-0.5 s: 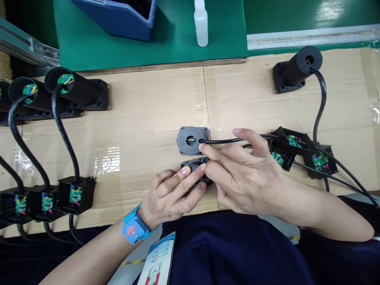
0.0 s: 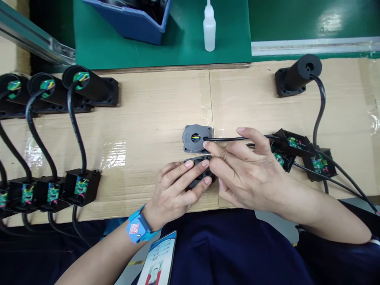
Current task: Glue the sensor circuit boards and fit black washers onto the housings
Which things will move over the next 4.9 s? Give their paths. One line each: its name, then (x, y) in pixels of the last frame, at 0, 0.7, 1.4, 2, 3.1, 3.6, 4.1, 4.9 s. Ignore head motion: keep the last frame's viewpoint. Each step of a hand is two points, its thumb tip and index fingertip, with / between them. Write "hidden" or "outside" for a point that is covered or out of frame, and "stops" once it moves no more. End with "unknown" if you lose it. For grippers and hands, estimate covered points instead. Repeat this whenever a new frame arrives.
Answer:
black sensor housing with washer and cable: (199, 171) (196, 175) (193, 176) stops
black sensor housing with washer and cable: (197, 138) (190, 137) (189, 139) (189, 139) (180, 134) (186, 126) stops
left hand: (200, 182)/(208, 182) (201, 185)/(204, 170) (182, 191)/(182, 182) (186, 204)/(187, 201) (181, 149)/(187, 131) (195, 145)/(202, 120) (192, 148)/(200, 119) (192, 140)/(204, 120)
right hand: (218, 174)/(211, 164) (217, 175)/(215, 166) (220, 171)/(218, 168) (221, 172)/(218, 168) (219, 176)/(213, 166) (213, 180)/(214, 169) (214, 182)/(215, 170) (216, 178)/(215, 170)

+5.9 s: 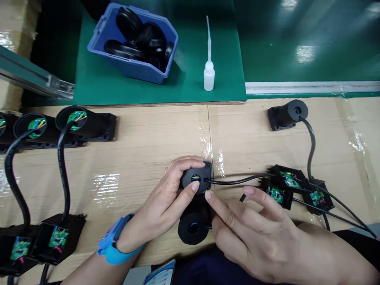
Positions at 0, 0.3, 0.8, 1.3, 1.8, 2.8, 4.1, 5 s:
black sensor housing with washer and cable: (194, 223) (194, 223) (194, 223) (194, 223) (209, 200) (348, 166) hidden hidden
black sensor housing with washer and cable: (197, 179) (204, 181) (212, 183) (214, 188) (233, 180) (306, 164) hidden hidden
black sensor housing with circuit board and cable: (43, 131) (43, 131) (43, 131) (43, 131) (43, 131) (43, 131) (81, 129) (177, 180)
black sensor housing with circuit board and cable: (86, 124) (86, 124) (86, 124) (86, 124) (86, 124) (86, 124) (82, 126) (191, 143)
left hand: (196, 184)/(205, 166) (202, 197)/(203, 179) (195, 186)/(204, 173) (199, 192)/(205, 189) (207, 202)/(204, 162) outside/(13, 255) (86, 144)/(86, 103) (182, 146)/(189, 116)
right hand: (227, 237)/(216, 219) (232, 221)/(229, 211) (235, 177)/(234, 174) (227, 213)/(227, 193) (240, 195)/(235, 193) (252, 223)/(246, 208) outside (360, 212)/(322, 203)

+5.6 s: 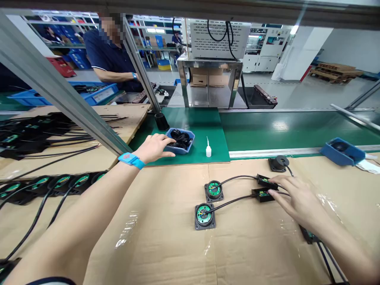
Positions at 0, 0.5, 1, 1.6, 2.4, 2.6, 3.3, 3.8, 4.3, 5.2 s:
black sensor housing with circuit board and cable: (204, 215) (204, 215) (204, 215) (204, 215) (204, 214) (204, 217) (205, 230) stops
white glue bottle with long nozzle: (208, 151) (208, 151) (209, 148) (249, 183) (249, 186) (246, 187) (249, 202) (243, 213) (240, 213) (240, 213)
black slotted washer: hidden hidden (176, 151) (176, 203) (184, 212) stops
black slotted washer: hidden hidden (178, 150) (183, 201) (183, 196) stops
left hand: (176, 152)/(174, 141) (173, 150)/(168, 143) (176, 151)/(174, 154) (177, 197)/(184, 193) (211, 231)/(205, 201) (210, 227)/(207, 205) (208, 237)/(206, 220) stops
right hand: (271, 191)/(270, 183) (213, 160)/(213, 150) (203, 148)/(204, 145) (253, 174)/(243, 174) (253, 178)/(248, 180) (249, 180)/(249, 183) (252, 193)/(245, 199) (234, 216)/(232, 211) (233, 214)/(230, 210) (233, 213)/(229, 211)

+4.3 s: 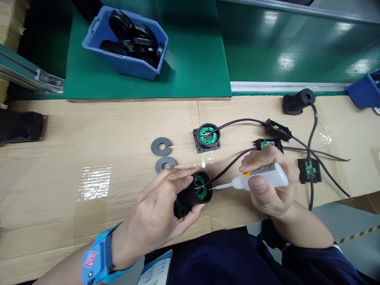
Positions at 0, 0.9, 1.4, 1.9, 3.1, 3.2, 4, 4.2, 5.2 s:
black sensor housing with circuit board and cable: (194, 193) (194, 192) (193, 193) (203, 196) stops
black sensor housing with circuit board and cable: (207, 137) (207, 137) (207, 137) (207, 137) (207, 137) (207, 137) (203, 151) (203, 154) (203, 157)
white glue bottle with long nozzle: (262, 178) (261, 177) (261, 181) (265, 162) (257, 160) (267, 152) (283, 133) (275, 134) (267, 143)
left hand: (200, 199)/(196, 183) (199, 198)/(194, 180) (200, 202)/(190, 178) (208, 207)/(214, 178) (209, 209)/(215, 175) (208, 206)/(216, 180) (204, 157)/(206, 138) (204, 158)/(211, 135) (213, 166)/(213, 140)
right hand: (249, 181)/(241, 171) (249, 178)/(239, 173) (240, 186)/(240, 173) (258, 155)/(247, 160) (238, 156)/(242, 164) (253, 141)/(250, 157) (281, 124)/(267, 136) (270, 129)/(258, 137) (250, 143)/(251, 138)

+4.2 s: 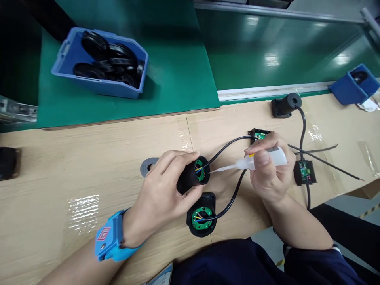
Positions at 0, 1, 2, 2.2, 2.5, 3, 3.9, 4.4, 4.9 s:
black sensor housing with circuit board and cable: (195, 174) (195, 178) (205, 178) (206, 178) (206, 179) (203, 172) stops
white glue bottle with long nozzle: (264, 159) (257, 168) (249, 165) (248, 165) (251, 163) (246, 107) (189, 85) stops
black slotted washer: (156, 190) (156, 190) (156, 190) (156, 190) (156, 190) (156, 190) (169, 235) (193, 229) (208, 230)
left hand: (197, 178)/(201, 156) (206, 186)/(204, 159) (212, 193)/(211, 164) (212, 193)/(211, 164) (211, 194)/(210, 164) (150, 180)/(147, 164) (192, 253)/(167, 242) (213, 234)/(194, 236) (212, 243)/(210, 231)
right hand: (259, 153)/(248, 157) (240, 166)/(241, 159) (232, 164)/(234, 165) (231, 162)/(234, 164) (235, 159)/(239, 162) (245, 109)/(239, 100) (233, 205)/(230, 194) (229, 210)/(233, 211) (228, 210)/(233, 210)

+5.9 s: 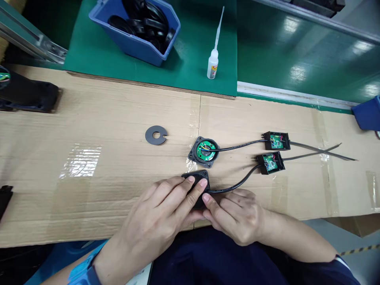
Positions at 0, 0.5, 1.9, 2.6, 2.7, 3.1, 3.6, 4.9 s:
black slotted washer: (156, 135) (156, 135) (156, 135) (158, 135) (157, 134) (156, 130) (156, 130) (212, 150)
left hand: (202, 210)/(212, 181) (189, 190)/(207, 180) (192, 191)/(205, 186) (175, 155)/(167, 122) (187, 162)/(181, 118) (204, 163)/(211, 150) (201, 165)/(209, 150) (216, 164)/(222, 141)
right hand: (205, 212)/(204, 200) (204, 210)/(204, 197) (208, 212)/(205, 202) (209, 205)/(205, 198) (210, 205)/(205, 198) (211, 204)/(204, 195) (211, 201)/(206, 197) (214, 198)/(207, 198)

